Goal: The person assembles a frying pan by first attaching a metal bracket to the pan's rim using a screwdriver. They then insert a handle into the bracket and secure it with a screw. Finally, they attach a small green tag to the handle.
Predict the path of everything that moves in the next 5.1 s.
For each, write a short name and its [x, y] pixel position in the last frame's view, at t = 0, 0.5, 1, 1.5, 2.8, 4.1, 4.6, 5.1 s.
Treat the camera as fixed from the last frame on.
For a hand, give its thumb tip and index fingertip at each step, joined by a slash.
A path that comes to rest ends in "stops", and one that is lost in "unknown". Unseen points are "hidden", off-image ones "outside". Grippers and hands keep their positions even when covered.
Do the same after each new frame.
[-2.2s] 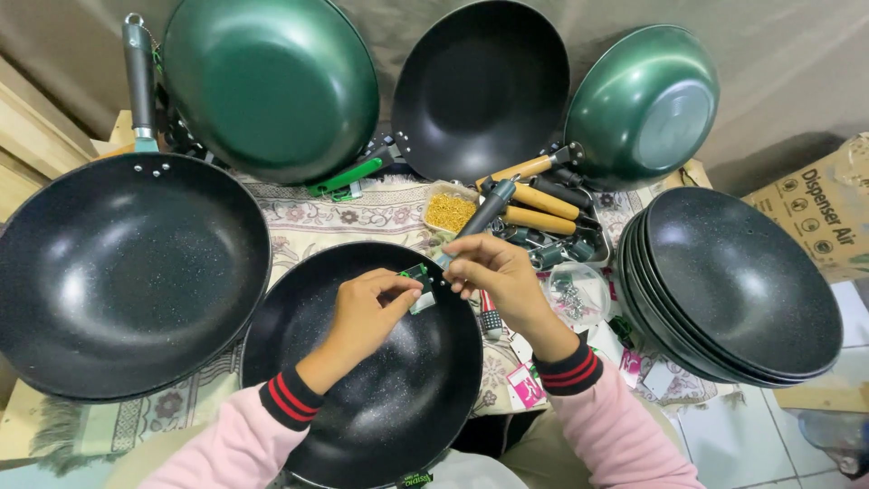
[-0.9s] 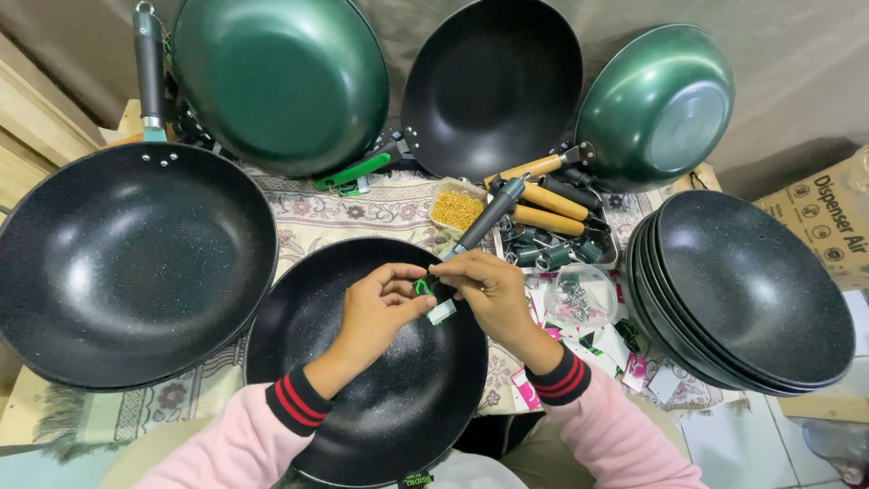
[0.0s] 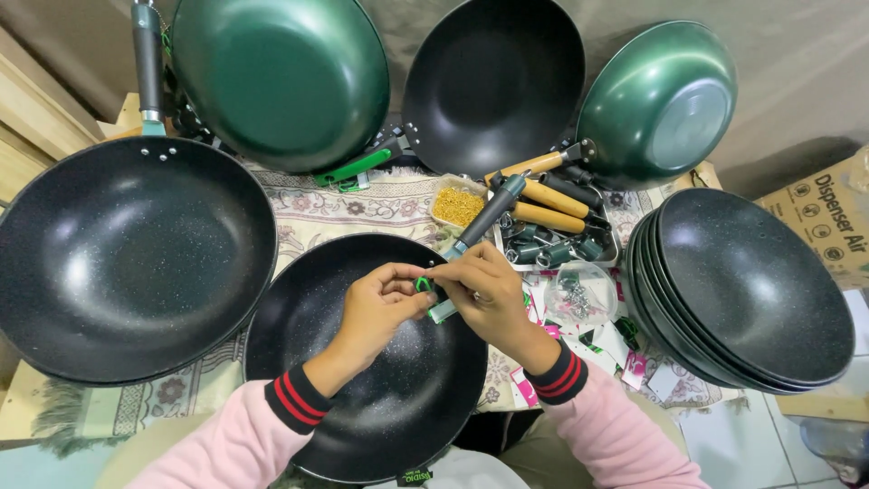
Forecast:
small green and white tag: [433, 297] [434, 298] [434, 300] [430, 305] [419, 269] [425, 286] [477, 266] [519, 249]
left hand: [436, 299]/[425, 273] [435, 300]/[426, 274] [425, 290]/[428, 275] [429, 288]/[428, 285] [407, 279]/[406, 283] [407, 269]/[406, 275] [465, 252]/[464, 259] [484, 240]/[479, 214]
right hand: [437, 272]/[429, 274] [441, 271]/[428, 277] [441, 272]/[428, 272] [437, 277]/[426, 276] [436, 280]/[430, 272] [442, 281]/[437, 267] [471, 259]/[471, 250] [514, 229]/[516, 226]

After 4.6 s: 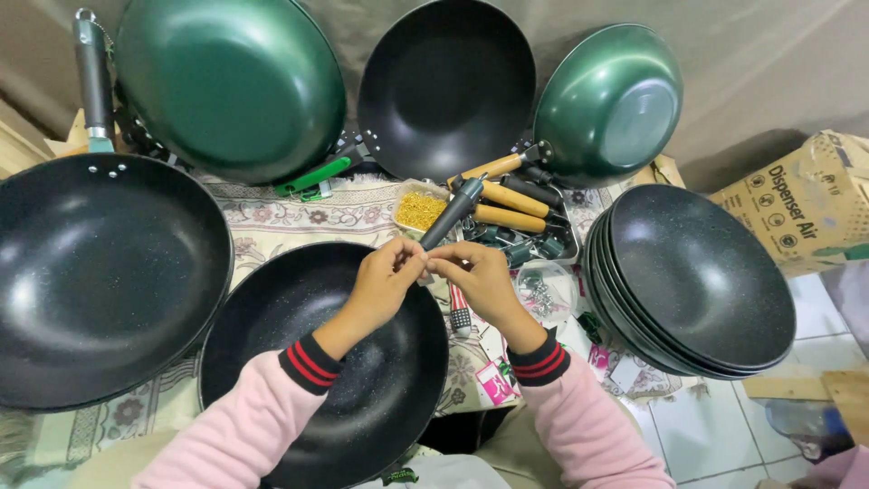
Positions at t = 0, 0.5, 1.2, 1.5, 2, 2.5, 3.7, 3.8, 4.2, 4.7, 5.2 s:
black speckled wok with grey handle: [324, 367] [328, 365] [318, 394] [317, 393] [322, 382] stops
small green and white tag: [438, 271] [481, 253] [487, 230] [502, 237] [498, 225] hidden [502, 213] [504, 215] hidden hidden hidden
left hand: [424, 258]/[424, 265] [446, 245]/[439, 220] [439, 277]/[434, 251] [443, 284]/[440, 258] [489, 217]/[485, 203] [495, 210]/[496, 205] [496, 199]/[500, 192] [498, 198]/[499, 186] stops
right hand: [430, 264]/[429, 256] [475, 233]/[476, 230] [495, 218]/[497, 216] [498, 216]/[499, 214] [500, 210]/[500, 209] [500, 210]/[499, 206] [507, 210]/[509, 201] [508, 209]/[510, 201] [506, 205]/[509, 196] [505, 201]/[514, 194] [499, 206]/[506, 197]

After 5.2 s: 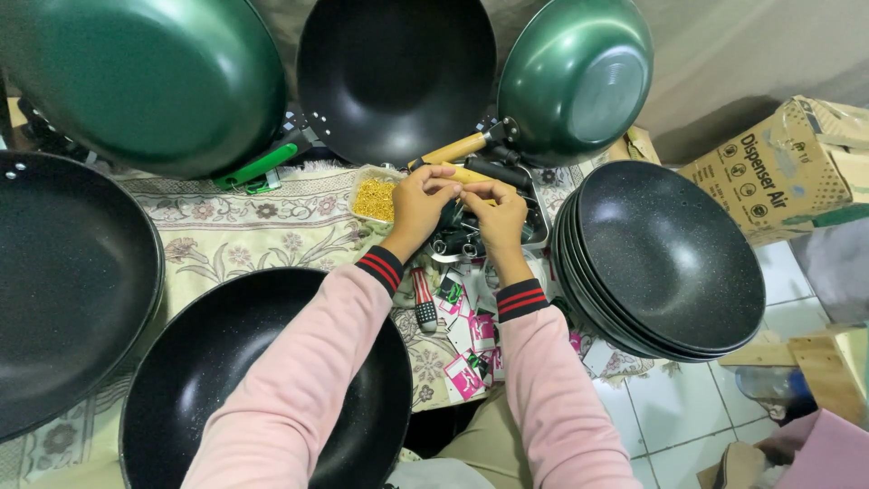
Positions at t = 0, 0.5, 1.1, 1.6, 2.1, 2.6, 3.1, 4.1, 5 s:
black speckled wok with grey handle: [267, 390] [267, 390] [267, 390] [267, 390] [267, 390] [267, 390] [267, 390] [265, 397] [266, 414]
pale green cloth rag: [373, 235] [373, 235] [373, 235] [373, 235] [373, 235] [373, 235] [373, 235] hidden [378, 283]
left hand: [458, 188]/[454, 171] [456, 189]/[451, 172] [458, 194]/[454, 179] [451, 195]/[457, 186] [453, 193]/[462, 186] [452, 196]/[447, 181] [450, 197]/[445, 180] [439, 234]/[429, 205] [370, 287]/[347, 273]
right hand: [458, 194]/[466, 185] [461, 197]/[464, 189] [461, 195]/[464, 193] [461, 195]/[462, 195] [459, 197]/[461, 195] [459, 196]/[460, 192] [459, 195]/[458, 195] [474, 187]/[470, 183] [381, 307]/[387, 265]

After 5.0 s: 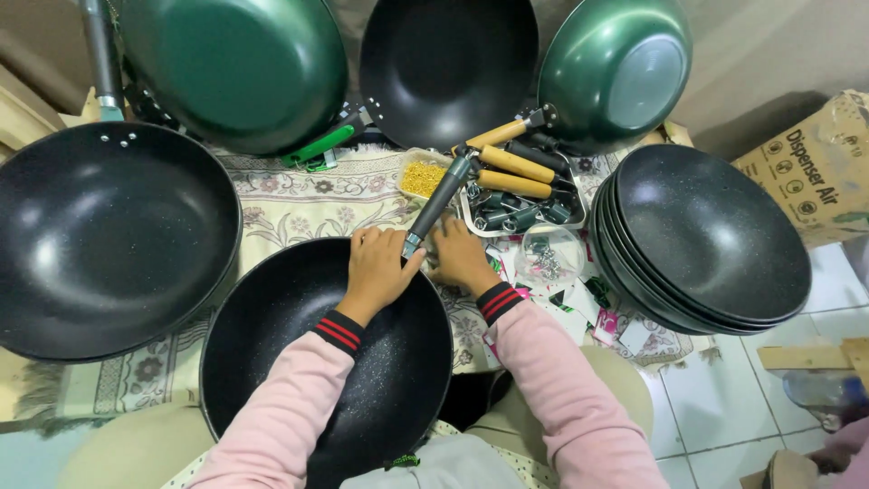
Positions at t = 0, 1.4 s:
pale green cloth rag: [432, 250] [399, 233]
left hand: [426, 250]/[404, 238] [427, 284]/[403, 249]
right hand: [432, 274]/[438, 236] [397, 242]/[398, 222]

